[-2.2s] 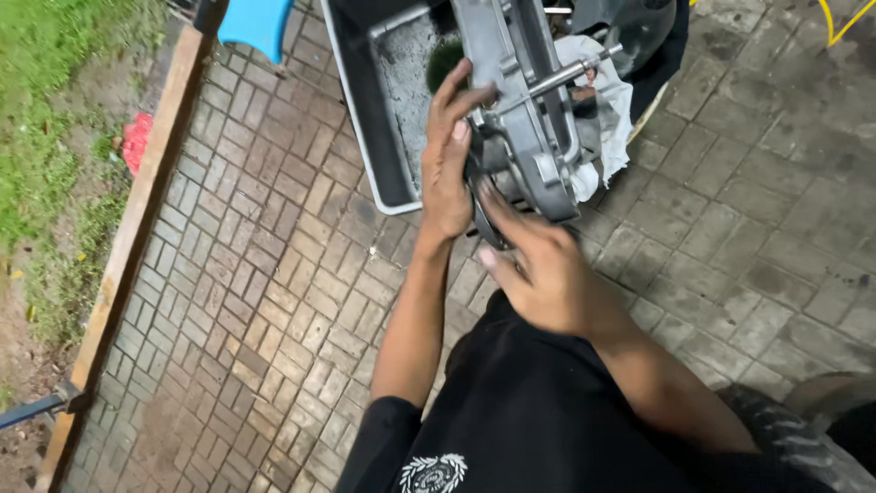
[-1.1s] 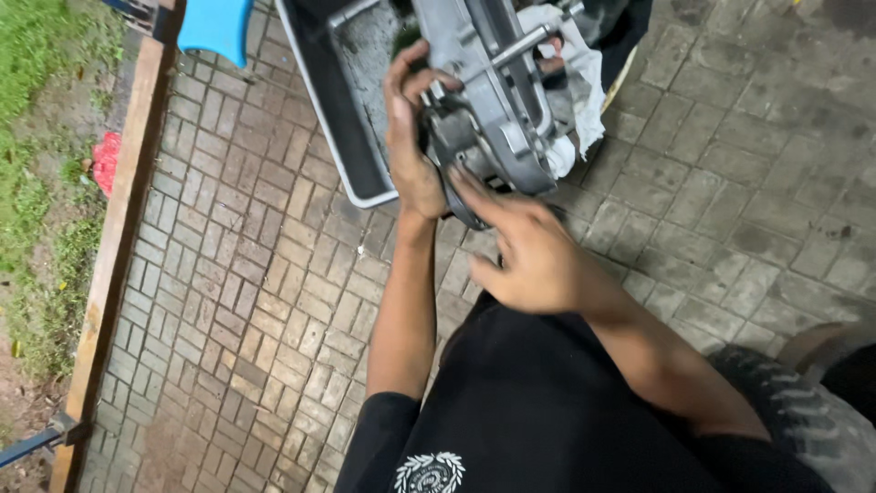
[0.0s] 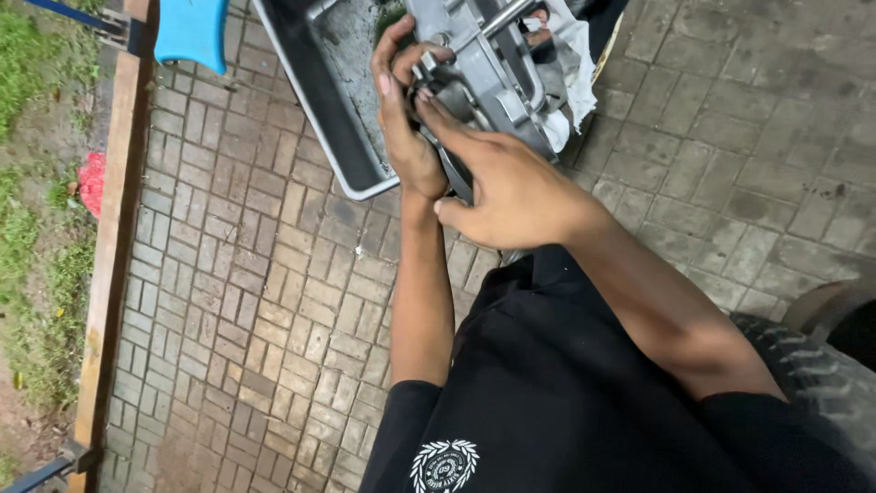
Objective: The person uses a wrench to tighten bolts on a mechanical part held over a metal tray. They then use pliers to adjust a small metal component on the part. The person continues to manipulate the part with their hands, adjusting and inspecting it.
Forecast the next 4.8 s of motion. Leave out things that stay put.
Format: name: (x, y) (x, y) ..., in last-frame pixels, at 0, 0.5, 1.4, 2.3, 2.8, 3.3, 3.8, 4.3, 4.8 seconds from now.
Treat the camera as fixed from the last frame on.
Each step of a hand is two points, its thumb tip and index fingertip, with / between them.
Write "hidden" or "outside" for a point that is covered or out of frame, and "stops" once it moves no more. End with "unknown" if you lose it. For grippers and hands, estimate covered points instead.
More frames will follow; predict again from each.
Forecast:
small dark grey sandpaper piece: (427, 112) (473, 171) (473, 171) (469, 142) (467, 138) (492, 180) (494, 140) (472, 125) (467, 129)
left hand: (379, 84)/(438, 50) (390, 75)/(416, 28) (404, 67)/(457, 53) (400, 62)/(457, 48) (395, 59)/(454, 48) (395, 54)/(458, 42) (394, 48)/(457, 42) stops
right hand: (438, 204)/(418, 93) (493, 258)/(463, 164) (481, 192)/(478, 169) (485, 160)/(464, 130) (481, 152)/(458, 135) (483, 205)/(495, 161) (496, 151)/(496, 122) (490, 157)/(462, 122) (484, 159)/(459, 127)

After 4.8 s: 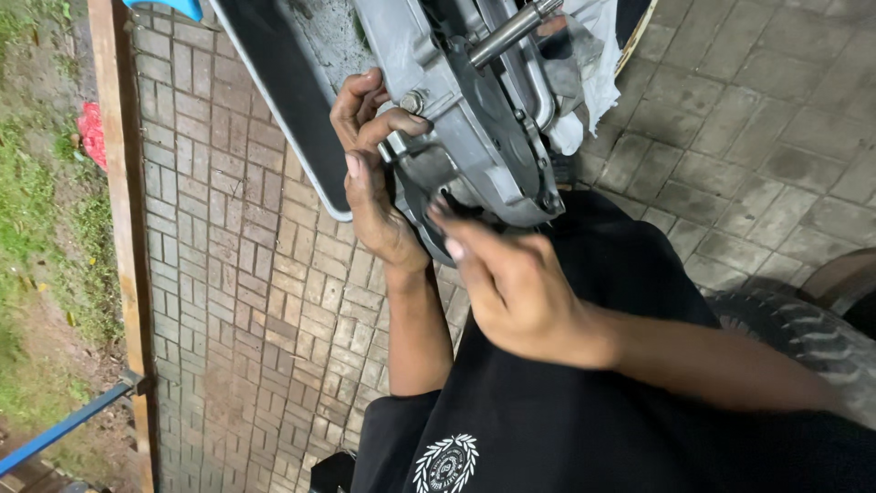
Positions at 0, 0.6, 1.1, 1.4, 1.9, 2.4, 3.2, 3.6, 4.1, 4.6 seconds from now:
small dark grey sandpaper piece: (443, 214) (458, 244) (432, 214) (456, 251) (501, 329) (453, 265) (427, 230) (417, 213) (408, 198) (415, 203)
left hand: (343, 161)/(425, 128) (346, 162)/(425, 129) (340, 170)/(418, 128) (346, 171)/(422, 132) (351, 176)/(430, 132) (365, 181)/(429, 139) (357, 175)/(431, 132) (353, 174)/(425, 134) (332, 185)/(414, 141) (325, 184)/(407, 142)
right hand: (463, 251)/(434, 211) (482, 282)/(455, 247) (453, 243)/(429, 206) (478, 286)/(454, 245) (528, 340)/(500, 323) (476, 290)/(460, 267) (465, 255)/(437, 232) (454, 242)/(422, 209) (449, 208)/(411, 195) (451, 206)/(425, 212)

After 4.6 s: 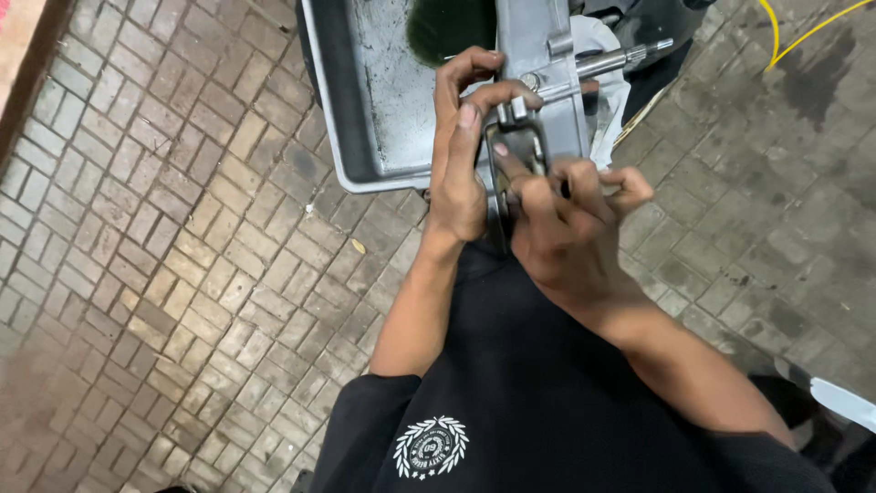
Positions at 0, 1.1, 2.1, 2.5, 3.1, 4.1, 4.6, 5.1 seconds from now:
small dark grey sandpaper piece: (504, 167) (592, 204) (523, 222) (566, 189) (507, 142) (496, 140) stops
left hand: (461, 110)/(532, 105) (471, 174)/(486, 149) (519, 229)/(515, 211) (471, 180)/(467, 164) (477, 166)/(484, 92) (476, 175)/(484, 101) (475, 175)/(482, 107) (476, 176)/(486, 108)
right hand: (541, 178)/(508, 179) (605, 213)/(658, 176) (520, 226)/(522, 217) (552, 175)/(560, 155) (509, 147)/(509, 150) (505, 138)/(504, 147) (491, 139)/(504, 156) (495, 138)/(503, 152)

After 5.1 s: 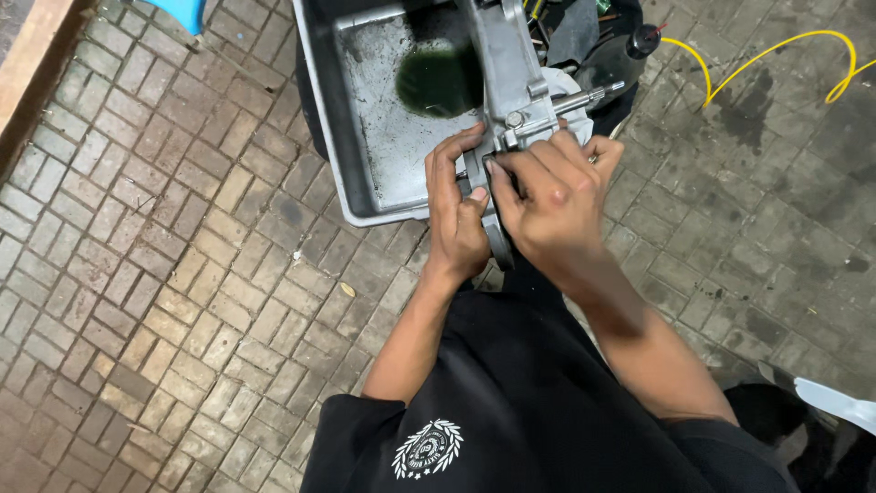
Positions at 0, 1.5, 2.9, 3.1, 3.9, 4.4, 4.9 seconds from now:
small dark grey sandpaper piece: (491, 164) (515, 173) (496, 167) (500, 190) (493, 167) (495, 169) (559, 220)
right hand: (493, 160)/(501, 171) (512, 161)/(521, 186) (508, 167)/(497, 173) (502, 184)/(500, 194) (501, 172)/(502, 174) (512, 172)/(497, 172) (551, 226)/(552, 218)

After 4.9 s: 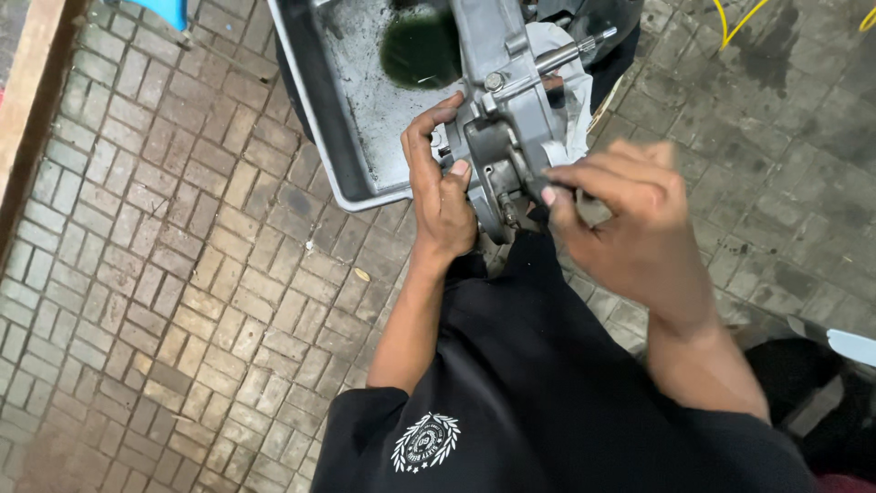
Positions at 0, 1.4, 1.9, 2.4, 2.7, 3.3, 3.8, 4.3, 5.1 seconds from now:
small dark grey sandpaper piece: (545, 186) (493, 171) (513, 220) (573, 193) (515, 196) (535, 238) (516, 222) (509, 222) (512, 236)
left hand: (460, 162)/(455, 116) (459, 162)/(455, 114) (462, 161)/(455, 112) (463, 155)/(457, 115) (465, 155)/(460, 114) (472, 157)/(461, 117) stops
right hand: (536, 194)/(538, 184) (499, 176)/(497, 188) (520, 219)/(509, 217) (586, 194)/(586, 188) (520, 193)/(516, 193) (525, 236)/(533, 225) (530, 228)/(519, 213) (519, 228)/(510, 214) (518, 238)/(511, 235)

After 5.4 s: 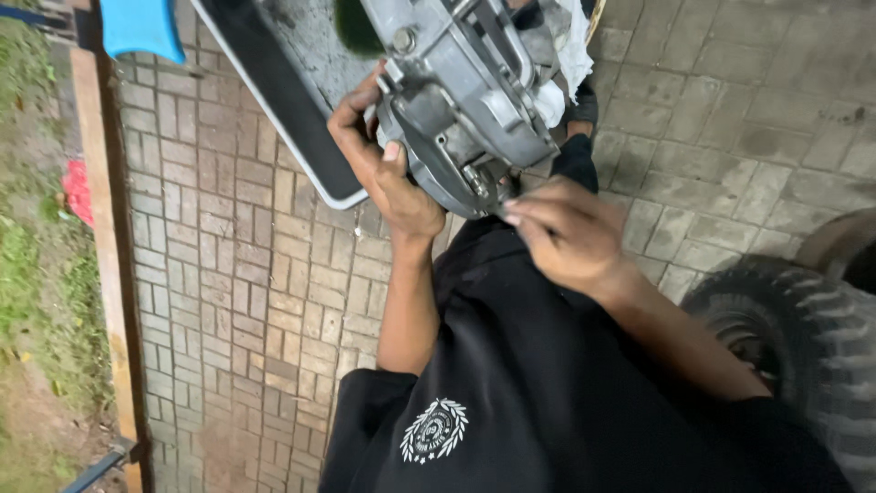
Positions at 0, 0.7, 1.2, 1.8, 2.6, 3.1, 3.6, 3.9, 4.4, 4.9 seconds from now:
small dark grey sandpaper piece: (506, 210) (501, 183) (515, 180) (516, 199) (517, 221) (549, 251) (588, 170) (519, 182) (537, 209) (509, 180)
metal lever arm: hidden hidden hidden hidden (507, 179) (504, 212) (510, 210) (508, 214) (504, 201) (515, 202)
left hand: (390, 144)/(373, 92) (391, 144)/(379, 100) (391, 145)/(380, 104) (391, 142)/(380, 100) (393, 180)/(377, 141) (462, 271)/(501, 227) (553, 240)/(512, 235) (544, 259)/(524, 239) (548, 238)/(541, 230) (536, 237)/(529, 229)
right hand: (510, 211)/(510, 208) (514, 187)/(500, 192) (527, 182)/(515, 177) (532, 179)/(516, 173) (516, 207)/(515, 185) (552, 260)/(515, 230) (592, 163)/(580, 145) (522, 175)/(508, 181) (553, 190)/(537, 206) (519, 169)/(500, 174)

